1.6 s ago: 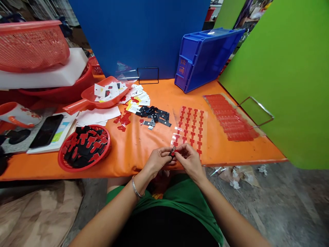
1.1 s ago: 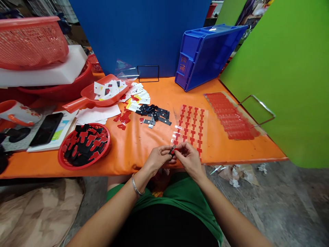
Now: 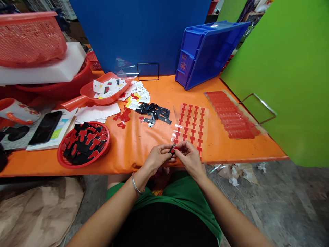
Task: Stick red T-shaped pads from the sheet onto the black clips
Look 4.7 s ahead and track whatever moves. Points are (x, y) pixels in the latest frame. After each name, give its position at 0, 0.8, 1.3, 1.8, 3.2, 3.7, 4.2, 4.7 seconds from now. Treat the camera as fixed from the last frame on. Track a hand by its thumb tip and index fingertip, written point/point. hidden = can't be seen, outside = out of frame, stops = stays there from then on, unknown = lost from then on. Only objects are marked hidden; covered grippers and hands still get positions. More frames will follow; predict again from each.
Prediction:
black clip: (172, 148) (172, 148) (173, 149) (172, 149) hidden hidden (88, 151) (88, 151)
black clip: hidden hidden hidden hidden (148, 122) (147, 129) (150, 145) (152, 144)
red T-shaped pad: (174, 147) (174, 148) (174, 149) (174, 149) hidden hidden (88, 148) (88, 148)
left hand: (176, 155)/(175, 148) (174, 152)/(175, 148) (174, 152)/(175, 148) (176, 151)/(176, 148) (93, 139)/(95, 132) (138, 143)/(138, 135) (149, 144)/(151, 144) (149, 145)/(150, 144)
right hand: (174, 148)/(178, 148) (177, 149)/(177, 149) (176, 145)/(177, 147) (176, 145)/(179, 145) (154, 124)/(152, 125) (155, 127)/(152, 130) (174, 139)/(170, 139) (160, 148)/(154, 141)

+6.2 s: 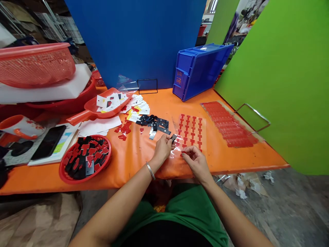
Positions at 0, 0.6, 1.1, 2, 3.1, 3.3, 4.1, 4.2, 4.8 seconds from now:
black clip: (173, 139) (171, 154) (170, 155) (170, 156) (170, 155) (170, 156) (173, 156) (172, 155) (71, 153)
red T-shaped pad: (182, 154) (174, 157) (173, 156) (173, 154) (172, 155) (172, 155) (175, 155) (173, 153) hidden
left hand: (173, 139)/(172, 140) (174, 160)/(173, 154) (174, 160)/(173, 155) (172, 161)/(173, 154) (172, 156)/(172, 155) (172, 157)/(172, 155) (176, 155)/(173, 158) (175, 153)/(172, 156) (78, 147)/(78, 144)
right hand: (182, 152)/(184, 153) (175, 155)/(179, 155) (173, 156)/(176, 155) (172, 156)/(175, 155) (175, 152)/(175, 153) (175, 152)/(175, 154) (174, 152)/(178, 160) (175, 151)/(177, 160) (167, 154)/(167, 156)

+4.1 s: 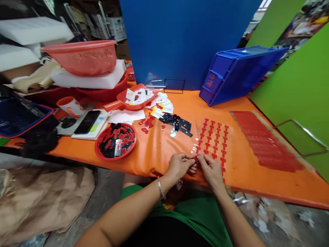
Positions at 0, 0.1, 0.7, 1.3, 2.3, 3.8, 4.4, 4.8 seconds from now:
black clip: (194, 158) (193, 157) (106, 134) hidden hidden hidden hidden hidden
black clip: hidden hidden hidden (184, 135) (166, 153) (174, 155) (196, 143) (200, 142)
left hand: (198, 158)/(193, 160) (197, 156)/(193, 158) (113, 131)/(112, 128) (152, 146)/(155, 143) (168, 150)/(166, 152) (171, 155)/(172, 156) (199, 144)/(195, 144) (203, 143)/(199, 143)
right hand: (197, 154)/(198, 164) (197, 153)/(197, 163) (188, 155)/(187, 157) (190, 139)/(190, 140) (180, 137)/(182, 137) (184, 158)/(179, 151) (209, 152)/(208, 152) (209, 151)/(207, 152)

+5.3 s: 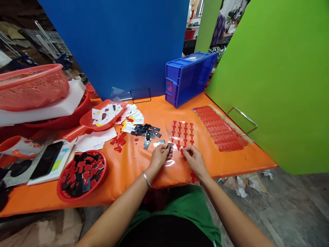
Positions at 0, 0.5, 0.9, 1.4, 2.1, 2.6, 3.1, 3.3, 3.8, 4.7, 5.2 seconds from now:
black clip: (169, 148) (164, 159) (164, 159) (163, 159) (163, 159) (164, 159) (165, 158) (165, 159) (165, 158) hidden hidden
black clip: (159, 143) (159, 143) (159, 143) (159, 143) (159, 143) (159, 143) (159, 143) (159, 143) (159, 143) (159, 144) (150, 157)
red T-shaped pad: (182, 150) (168, 158) (167, 156) (166, 156) (166, 158) (165, 156) (165, 157) (166, 157) (166, 156) hidden hidden
left hand: (171, 148)/(169, 149) (168, 164)/(166, 159) (167, 164)/(166, 159) (165, 164)/(166, 159) (166, 164)/(166, 160) (167, 160)/(167, 159) (167, 160)/(167, 160) (167, 160)/(168, 160) (165, 158)/(165, 158) (97, 161)/(96, 155) (150, 157)/(154, 158)
right hand: (183, 150)/(184, 152) (168, 159)/(171, 157) (166, 159)/(169, 158) (165, 159)/(169, 158) (165, 159)/(168, 158) (167, 158)/(167, 158) (167, 155)/(168, 157) (166, 155)/(171, 153) (168, 153)/(169, 159) (162, 144)/(161, 144) (156, 165)/(152, 163)

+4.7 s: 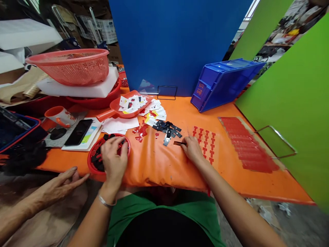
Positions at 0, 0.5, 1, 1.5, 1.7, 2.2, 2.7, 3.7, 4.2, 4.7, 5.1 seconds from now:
black clip: (179, 143) (171, 153) (167, 157) (169, 158) (161, 157) (163, 159) (178, 150) (186, 147) (178, 159) stops
red T-shaped pad: hidden hidden hidden hidden hidden hidden hidden (200, 155) (187, 160) (181, 159) (180, 158)
left hand: (128, 144)/(127, 139) (172, 154)/(174, 155) (167, 157)/(167, 158) (168, 158)/(168, 157) (163, 158)/(164, 157) (160, 160)/(162, 159) (178, 151)/(177, 151) (188, 150)/(188, 148) (178, 163)/(178, 158) stops
right hand: (183, 144)/(182, 144) (178, 163)/(174, 160) (176, 162)/(168, 155) (175, 160)/(170, 160) (174, 161)/(167, 154) (169, 162)/(162, 157) (193, 156)/(192, 158) (198, 157)/(200, 158) (184, 160)/(189, 161) (179, 159)/(183, 160) (179, 159)/(182, 160)

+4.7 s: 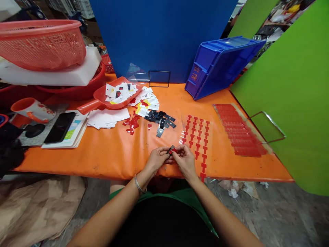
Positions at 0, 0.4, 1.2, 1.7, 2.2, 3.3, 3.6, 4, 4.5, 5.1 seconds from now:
black clip: (170, 150) (170, 150) (170, 150) (170, 151) (170, 150) (115, 145) (113, 147) stops
black clip: hidden hidden hidden hidden hidden (159, 133) (159, 133) (164, 133) (163, 144) (180, 147)
red T-shaped pad: (174, 150) (173, 149) (173, 148) (172, 149) (172, 149) (118, 142) (115, 144) stops
left hand: (171, 155)/(172, 150) (171, 154)/(171, 150) (172, 152)/(171, 150) (172, 152)/(171, 151) (172, 152)/(172, 150) (112, 145)/(113, 143) (116, 145)/(116, 140) (154, 145)/(155, 145) (163, 146)/(165, 145) (178, 147)/(177, 148)
right hand: (172, 150)/(176, 151) (172, 150)/(176, 151) (172, 150)/(175, 151) (176, 148)/(176, 149) (173, 147)/(177, 143) (172, 149)/(169, 151) (162, 137)/(162, 133) (169, 135)/(167, 140) (175, 157)/(171, 155) (202, 153)/(200, 153)

